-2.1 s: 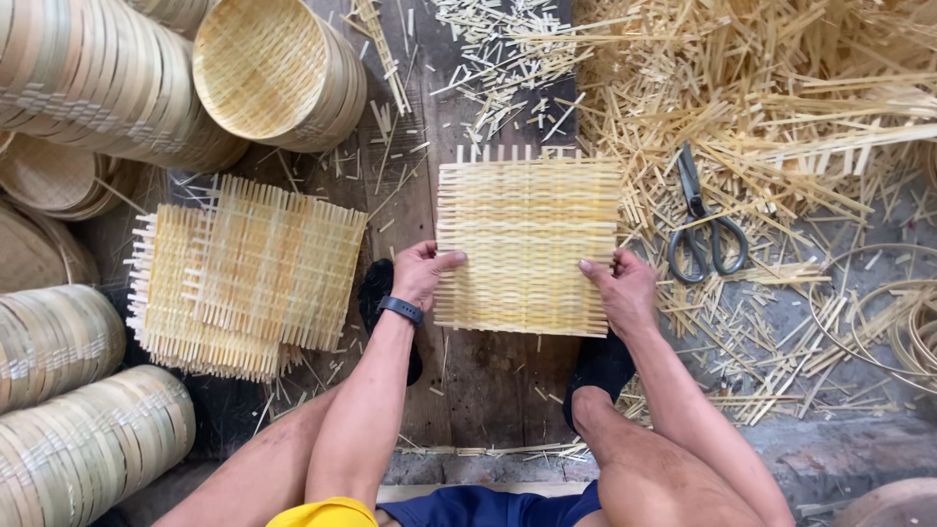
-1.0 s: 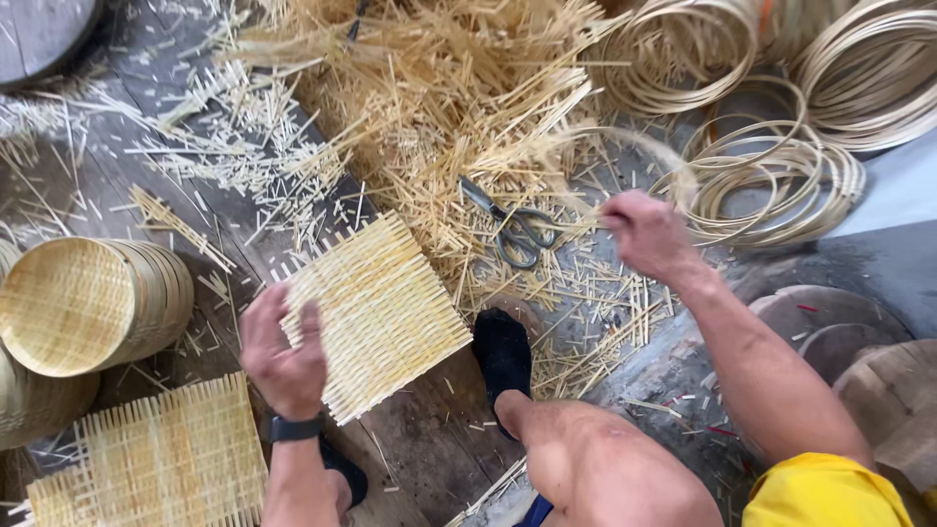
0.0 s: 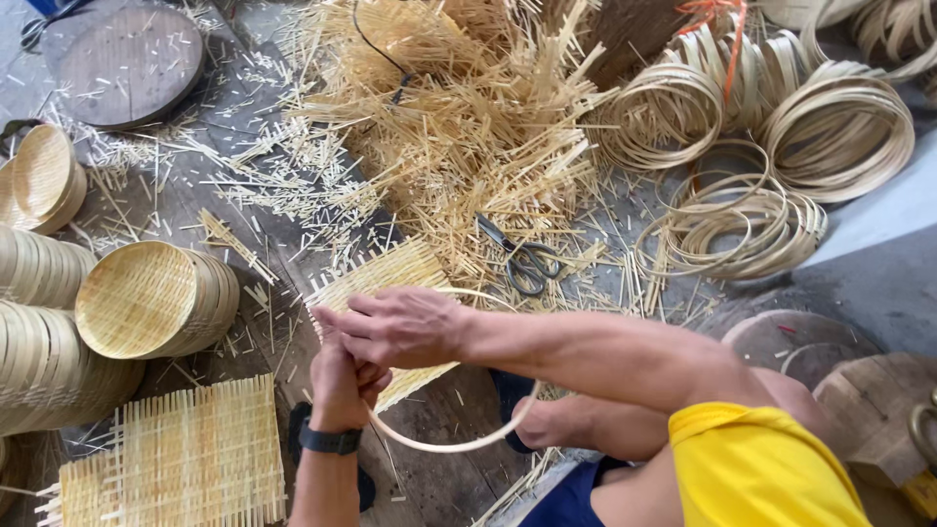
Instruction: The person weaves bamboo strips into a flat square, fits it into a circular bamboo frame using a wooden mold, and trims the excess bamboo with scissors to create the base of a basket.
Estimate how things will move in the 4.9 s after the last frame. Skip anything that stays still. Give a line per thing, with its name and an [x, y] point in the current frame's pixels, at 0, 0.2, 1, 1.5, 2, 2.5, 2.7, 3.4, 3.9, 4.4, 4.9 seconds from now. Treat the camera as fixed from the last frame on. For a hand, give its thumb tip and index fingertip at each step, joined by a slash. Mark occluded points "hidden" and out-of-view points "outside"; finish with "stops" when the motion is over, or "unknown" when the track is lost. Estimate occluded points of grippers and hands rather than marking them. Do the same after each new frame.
woven bamboo mat: [388, 300] [388, 300] [388, 300] [388, 300] [388, 300] [388, 300] [388, 300] [388, 300] [388, 300] [382, 304] [378, 319]
thin bamboo hoop: [451, 369] [456, 377] [413, 339] [401, 318] [400, 313] [409, 329] [408, 329] [412, 325] [414, 332] [420, 333] [415, 343]
left hand: [319, 313]/[355, 351] [318, 321]/[350, 367] [308, 314]/[322, 333] [286, 333]/[316, 339] [314, 343]/[316, 341] [348, 361]/[335, 360] [347, 361]/[337, 361] [346, 356]/[339, 355] [350, 358]/[341, 359] [366, 282]/[364, 278] [365, 282]/[363, 287]
right hand: [360, 347]/[350, 328] [366, 348]/[370, 339] [411, 266]/[423, 293] [427, 253]/[428, 279] [424, 280]/[426, 275] [437, 301]/[439, 290] [437, 300]/[440, 290] [441, 298]/[445, 289] [432, 303]/[441, 292] [387, 386]/[367, 340] [372, 280]/[368, 270]

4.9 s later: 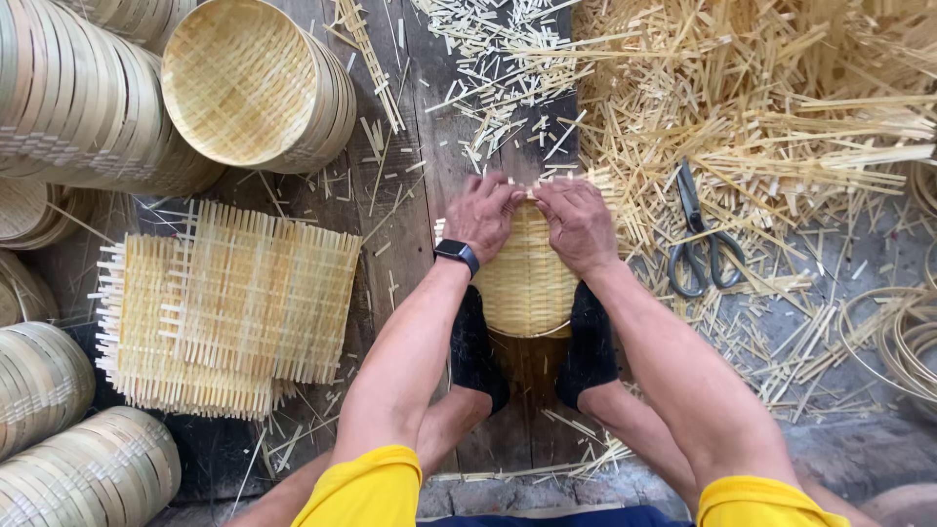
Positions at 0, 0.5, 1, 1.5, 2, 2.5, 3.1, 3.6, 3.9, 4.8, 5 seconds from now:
woven bamboo mat: [524, 263] [523, 263] [518, 263] [521, 272] [507, 230] [512, 266] [523, 260] [521, 266] [522, 266] [526, 277] [525, 277]
thin bamboo hoop: [524, 265] [526, 263] [519, 264] [522, 272] [510, 238] [519, 273] [531, 265] [527, 273] [525, 270] [534, 278] [532, 278]
round wooden mold: hidden hidden hidden hidden hidden [514, 270] [536, 257] [529, 267] [527, 266] [535, 275] [533, 275]
large black scissors: [697, 231] [697, 231] [697, 231] [697, 231] [697, 231] [669, 231] [693, 316] [602, 261] [612, 256] [606, 257] [603, 270]
left hand: [523, 194]/[514, 193] [520, 179]/[501, 201] [511, 181]/[502, 192] [501, 189]/[493, 210] [519, 213]/[491, 196] [501, 311]/[478, 275] [543, 279]/[560, 229] [558, 288]/[542, 243] [550, 290]/[546, 245] [551, 305]/[562, 264] [549, 305]/[559, 265]
right hand: [538, 205]/[538, 188] [554, 196]/[561, 203] [556, 186]/[558, 212] [526, 188]/[535, 206] [832, 212]/[856, 228] [664, 281]/[694, 258] [671, 339]/[676, 345] [615, 290]/[643, 262] [631, 274]/[653, 261] [615, 280]/[643, 265] [605, 296]/[637, 281]

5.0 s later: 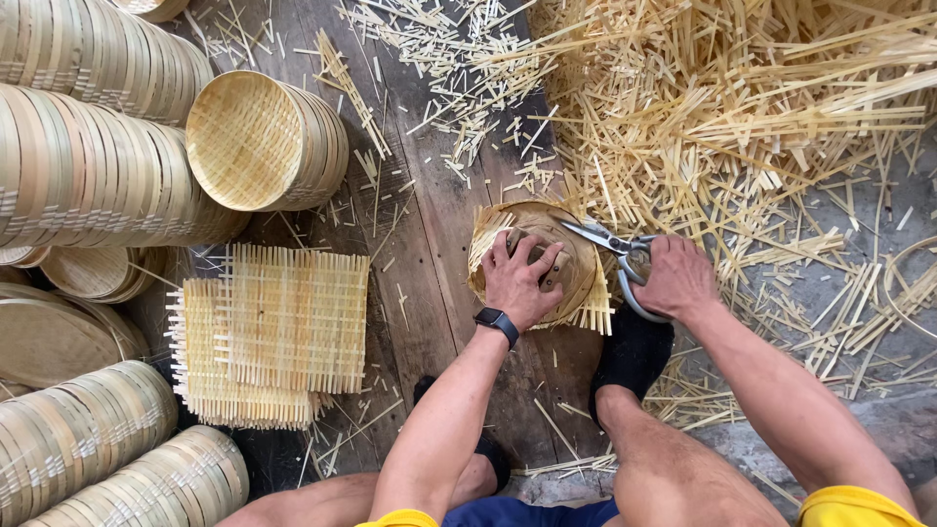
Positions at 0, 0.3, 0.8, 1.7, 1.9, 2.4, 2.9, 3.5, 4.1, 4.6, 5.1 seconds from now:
large black scissors: [618, 246] [623, 233] [607, 224] [641, 224] [627, 240] [603, 235] [591, 215] [615, 220] [603, 224] [597, 232] [602, 235]
left hand: [556, 288]/[559, 247] [556, 289]/[560, 247] [547, 306]/[573, 276] [567, 300]/[538, 228] [564, 303]/[542, 231] [572, 280]/[525, 233] [563, 288]/[545, 228] [545, 304]/[567, 264] [560, 282]/[498, 233] [549, 302]/[536, 231] [528, 309]/[549, 243]
right hand: [624, 273]/[659, 252] [634, 256]/[668, 237] [633, 237]/[664, 216] [664, 251]/[685, 226] [639, 265]/[671, 234] [627, 258]/[652, 228] [621, 239]/[643, 211] [649, 226]/[664, 218] [621, 241]/[659, 210] [626, 238]/[655, 216] [623, 255]/[656, 223]

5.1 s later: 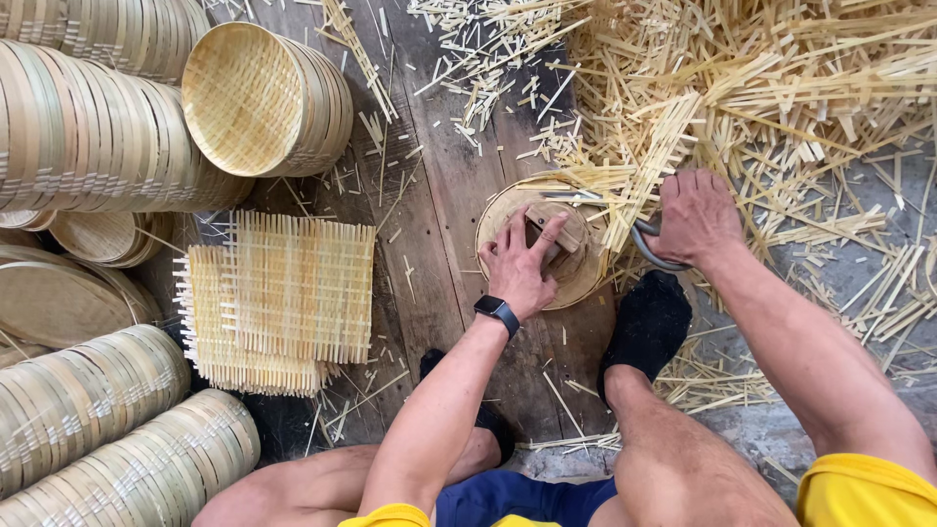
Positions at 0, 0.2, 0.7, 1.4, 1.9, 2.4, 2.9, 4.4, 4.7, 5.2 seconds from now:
woven bamboo mat: [543, 243] [545, 245] [546, 249] [549, 244] [558, 245] [555, 253] [557, 240] [530, 222] [495, 225] [490, 206]
thin bamboo hoop: [543, 243] [545, 245] [546, 249] [549, 244] [558, 245] [555, 253] [557, 240] [533, 222] [495, 225] [490, 206]
round wooden mold: [545, 240] [547, 242] [548, 246] [543, 244] [553, 245] [551, 254] [551, 238] [583, 236] [660, 251] [597, 303]
large black scissors: [622, 206] [635, 204] [660, 188] [719, 191] stops
left hand: [541, 283]/[565, 214] [539, 285]/[569, 220] [533, 284]/[580, 241] [551, 187]/[539, 167] [563, 181]/[558, 168] [498, 241]/[493, 234] [519, 282]/[524, 272] [460, 215]/[487, 209] [436, 183]/[439, 194] [541, 252]/[541, 231]
right hand: [644, 228]/[681, 194] [670, 213]/[696, 208] [695, 203]/[705, 202] [676, 235]/[700, 209] [612, 220]/[619, 223] [611, 251]/[618, 252] [604, 264]/[601, 270] [596, 262]/[606, 203] [701, 273]/[663, 236] [634, 320]/[620, 266]

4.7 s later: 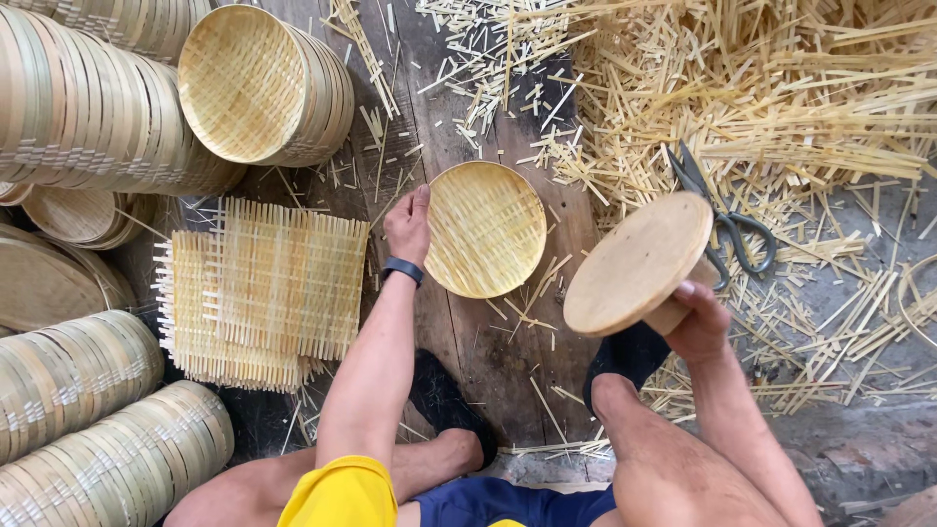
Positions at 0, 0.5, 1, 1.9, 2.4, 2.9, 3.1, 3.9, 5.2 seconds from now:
woven bamboo mat: [482, 230] [481, 210] [240, 80] [263, 83] stops
thin bamboo hoop: [482, 230] [481, 210] [240, 80] [263, 83] stops
round wooden mold: [641, 265] [579, 313] [589, 296] [576, 285] [508, 246] [503, 246] [503, 246] hidden hidden
woven bamboo mat: [288, 278] [288, 278] [288, 278] [288, 278] [288, 278] [269, 287] [281, 241] [515, 242] [519, 213]
left hand: [424, 185]/[427, 196] [525, 259]/[526, 238] [266, 155]/[274, 135] [316, 159]/[298, 139] [447, 248]/[445, 236] [319, 307]/[317, 304] [274, 299]/[275, 297] [450, 259]/[440, 247] [521, 302]/[537, 236]
right hand: [680, 288]/[646, 250] [614, 332]/[603, 277] [635, 311]/[614, 285] [625, 297]/[603, 268] [568, 248]/[566, 234] [595, 265]/[586, 269] [604, 255]/[594, 254] [577, 250]/[581, 246] outside

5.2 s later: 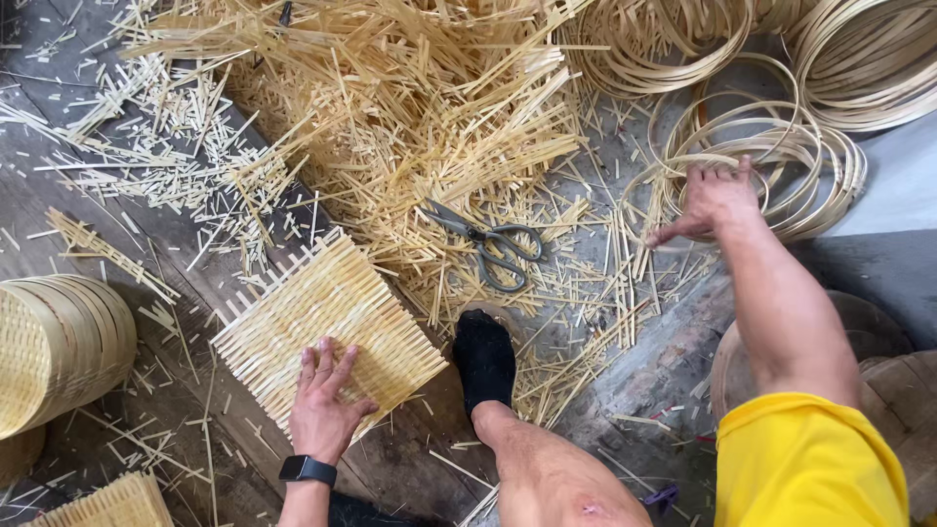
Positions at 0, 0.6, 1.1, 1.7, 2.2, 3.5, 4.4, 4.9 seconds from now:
woven bamboo mat: [329, 337] [328, 336] [329, 333] [327, 337] [326, 339] [308, 408] stops
bunch of bamboo hoops: [761, 176] [733, 175] [765, 155] [634, 181] stops
thin bamboo hoop: hidden hidden hidden hidden [628, 185] outside [299, 471] [306, 428]
left hand: [378, 408]/[356, 346] [379, 402]/[355, 342] [378, 402]/[355, 342] [378, 402]/[352, 343] [377, 400]/[353, 340] [133, 514]/outside [148, 467]/[184, 481] [157, 440]/[192, 453]
right hand: [652, 250]/[694, 160] [729, 253]/[740, 214] [742, 239]/[747, 234] [597, 240]/[622, 205] [616, 232]/[619, 230] outside [316, 357]/[368, 378] [339, 316]/[383, 352]

